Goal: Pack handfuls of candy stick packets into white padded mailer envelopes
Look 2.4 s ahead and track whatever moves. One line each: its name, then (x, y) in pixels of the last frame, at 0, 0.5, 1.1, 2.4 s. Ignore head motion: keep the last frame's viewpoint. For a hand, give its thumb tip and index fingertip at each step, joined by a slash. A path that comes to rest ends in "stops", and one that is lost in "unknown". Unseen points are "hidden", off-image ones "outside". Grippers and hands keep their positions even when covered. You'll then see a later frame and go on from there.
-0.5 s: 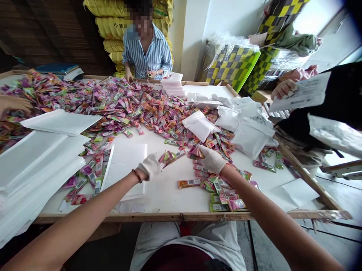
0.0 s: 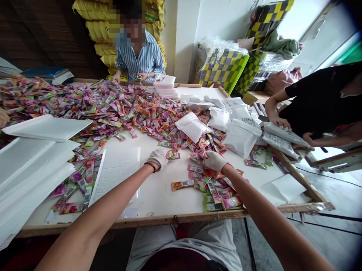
handful of candy stick packets: (172, 154) (184, 180) (199, 163) (166, 144)
left hand: (170, 158)/(168, 155) (184, 184)/(183, 181) (196, 165)/(198, 161) (166, 146)/(168, 144)
right hand: (202, 161)/(204, 160) (201, 172)/(201, 169) (217, 166)/(216, 164) (187, 151)/(185, 149)

